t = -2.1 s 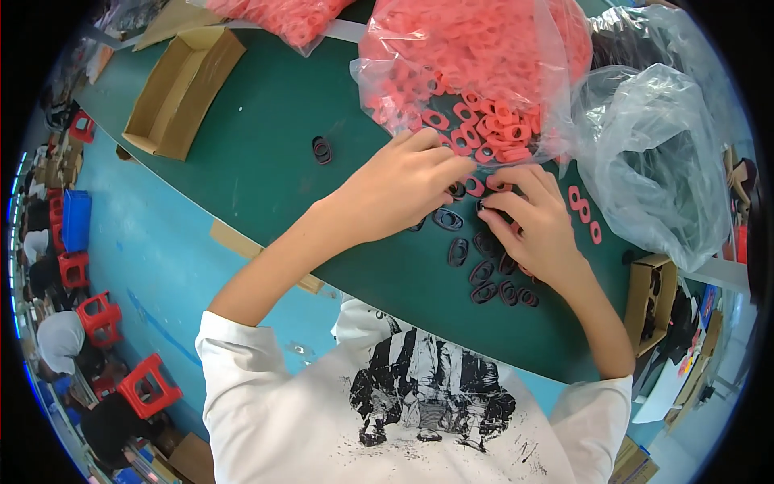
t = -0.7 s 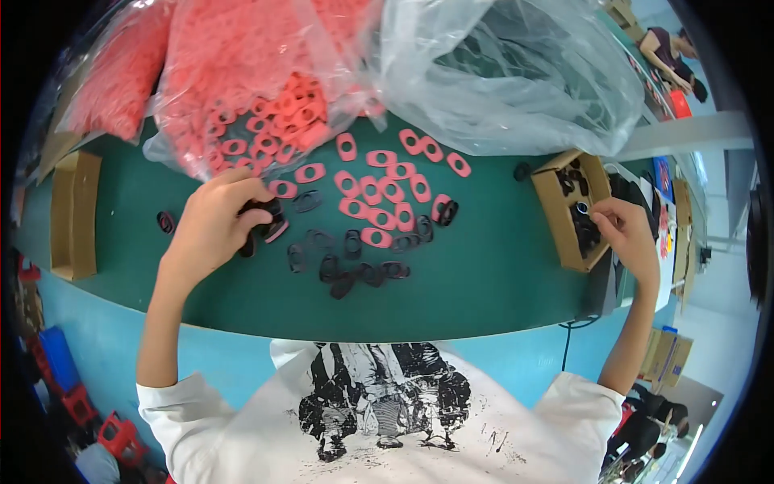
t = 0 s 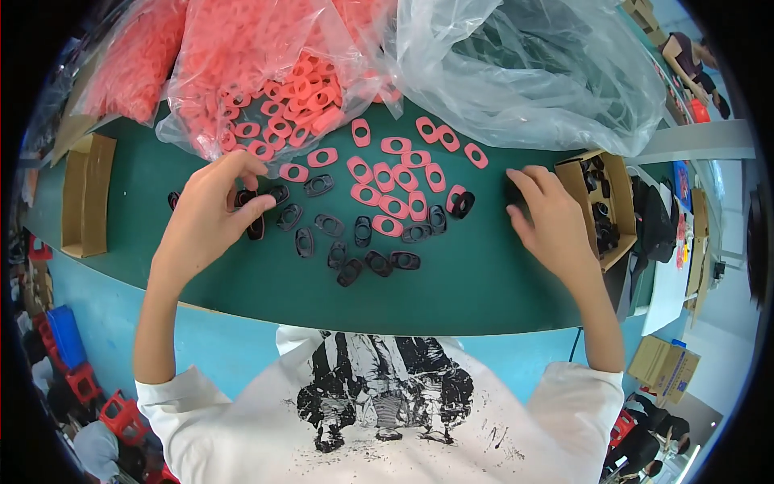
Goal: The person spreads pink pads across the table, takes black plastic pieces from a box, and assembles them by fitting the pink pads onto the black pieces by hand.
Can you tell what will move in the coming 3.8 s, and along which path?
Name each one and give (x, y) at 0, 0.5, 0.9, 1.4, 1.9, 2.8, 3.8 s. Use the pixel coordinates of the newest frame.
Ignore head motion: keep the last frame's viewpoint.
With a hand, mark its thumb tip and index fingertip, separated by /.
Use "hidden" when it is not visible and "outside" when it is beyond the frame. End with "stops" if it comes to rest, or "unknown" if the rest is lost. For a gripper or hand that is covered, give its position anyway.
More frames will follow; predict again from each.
small black plastic piece: (524, 177) (501, 189) (470, 199) (470, 203) (516, 200) hidden hidden
left hand: (269, 207)/(262, 188) (324, 255)/(329, 230) (291, 281)/(291, 265) (349, 283)/(359, 259) (458, 271)/(470, 206) (454, 297)/(478, 244) (310, 263)/(314, 234)
right hand: (516, 208)/(514, 179) (495, 205)/(495, 171) (467, 217)/(464, 180) (473, 221)/(466, 181) (517, 213)/(519, 187) (475, 180)/(466, 163) (463, 176)/(469, 173)

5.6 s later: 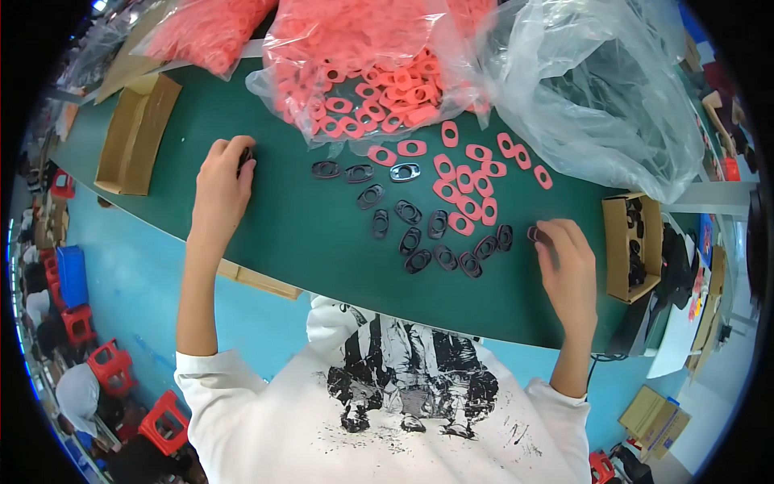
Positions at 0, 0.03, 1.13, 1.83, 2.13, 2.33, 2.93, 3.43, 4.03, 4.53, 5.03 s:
black oval piece with pink pad: (246, 157) (246, 158) (321, 163) hidden hidden hidden hidden hidden hidden hidden hidden
black oval plastic piece: (446, 258) (446, 258) (446, 258) (446, 258) (446, 258) (446, 258) (446, 258) (419, 259) hidden hidden hidden
left hand: (245, 158)/(243, 145) (245, 161)/(246, 146) (313, 187)/(345, 157) (347, 186)/(366, 157) (338, 191)/(365, 160) (353, 216)/(377, 187) (346, 215)/(363, 203) (366, 243)/(385, 226) (549, 163)/(564, 153) (407, 225)/(426, 194) (418, 269)/(424, 229)
right hand: (545, 245)/(544, 225) (545, 246)/(544, 226) (501, 238)/(504, 219) (492, 253)/(475, 234) (491, 255)/(475, 236) (481, 273)/(475, 258) (480, 274)/(471, 259) (441, 279)/(435, 266) (437, 271)/(435, 258) (656, 141)/(665, 128) (440, 242)/(434, 218)

